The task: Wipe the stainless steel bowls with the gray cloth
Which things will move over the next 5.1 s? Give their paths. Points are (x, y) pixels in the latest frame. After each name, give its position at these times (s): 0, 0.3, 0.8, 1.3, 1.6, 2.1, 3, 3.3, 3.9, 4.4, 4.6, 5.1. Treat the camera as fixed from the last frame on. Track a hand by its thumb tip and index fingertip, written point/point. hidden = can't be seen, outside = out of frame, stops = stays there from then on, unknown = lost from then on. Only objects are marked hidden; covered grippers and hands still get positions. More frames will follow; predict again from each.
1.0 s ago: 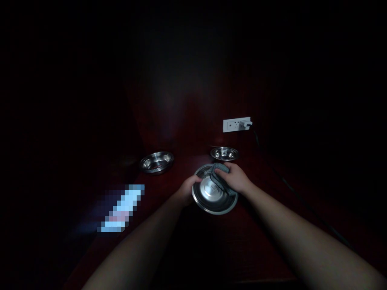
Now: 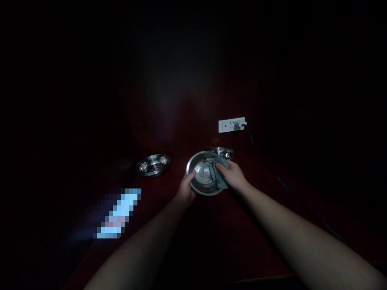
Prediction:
left hand: (196, 171)/(199, 166) (200, 174)/(200, 169) (198, 174)/(200, 169) (198, 174)/(201, 170) (198, 173)/(201, 170) (198, 173)/(198, 168) (200, 174)/(200, 168) (200, 173)/(200, 169) (200, 175)/(201, 170) (199, 178)/(200, 171) stops

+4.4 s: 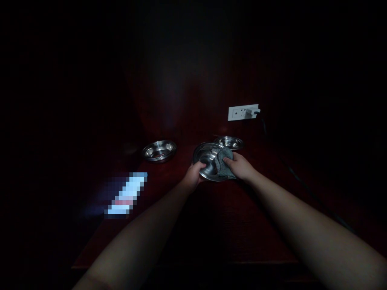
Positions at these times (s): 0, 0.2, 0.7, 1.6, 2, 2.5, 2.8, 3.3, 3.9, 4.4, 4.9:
stainless steel bowl: (212, 162) (213, 162) (213, 163) (214, 160) (213, 160) (213, 162) (215, 164) (217, 169) (222, 185) (219, 182) (215, 162)
gray cloth: (225, 163) (225, 162) (225, 163) (226, 161) (225, 162) (224, 164) (227, 165) (228, 167) (229, 177) (227, 172) (226, 158)
left hand: (206, 165)/(206, 158) (206, 166)/(206, 157) (206, 165)/(205, 157) (213, 166)/(204, 155) (213, 170)/(204, 156) (209, 173)/(206, 159) (208, 174)/(209, 163) (206, 177)/(213, 171) (204, 181)/(213, 181) (206, 171)/(211, 176) (213, 168)/(204, 157)
right hand: (224, 158)/(222, 157) (224, 158)/(222, 157) (224, 158)/(222, 157) (225, 157)/(223, 156) (225, 157)/(223, 156) (225, 159)/(224, 157) (225, 160)/(224, 159) (225, 162)/(224, 162) (222, 172)/(219, 173) (222, 167)/(219, 167) (226, 154)/(228, 153)

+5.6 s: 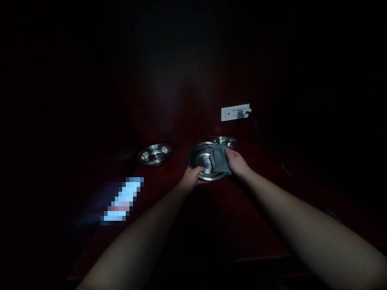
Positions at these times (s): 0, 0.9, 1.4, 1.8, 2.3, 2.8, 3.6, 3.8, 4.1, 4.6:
left hand: (205, 169)/(201, 160) (204, 167)/(203, 162) (197, 157)/(206, 160) (199, 159)/(206, 161) (203, 161)/(206, 161) (203, 164)/(203, 160) (201, 163)/(208, 166) (200, 159)/(208, 163) (199, 157)/(199, 156) (202, 159)/(198, 154)
right hand: (225, 148)/(219, 155) (223, 149)/(219, 156) (223, 148)/(220, 156) (223, 148)/(219, 155) (222, 149)/(220, 157) (223, 149)/(221, 157) (222, 152)/(219, 157) (220, 153)/(218, 158) (218, 155)/(216, 158) (215, 161)/(214, 160)

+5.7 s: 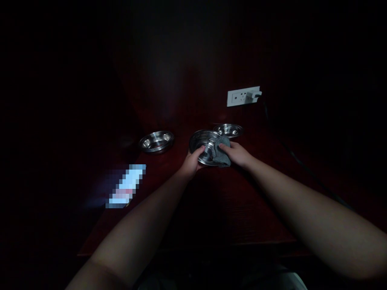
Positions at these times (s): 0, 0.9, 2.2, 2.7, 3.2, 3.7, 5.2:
stainless steel bowl: (208, 148) (208, 149) (215, 157) stops
left hand: (206, 147)/(202, 142) (206, 149)/(201, 143) (211, 154)/(212, 149) stops
right hand: (219, 145)/(217, 147) (219, 146)/(217, 147) (222, 148)/(221, 149) (220, 152)/(220, 147) (219, 156)/(220, 146) (220, 154)/(220, 146) (223, 152)/(221, 147)

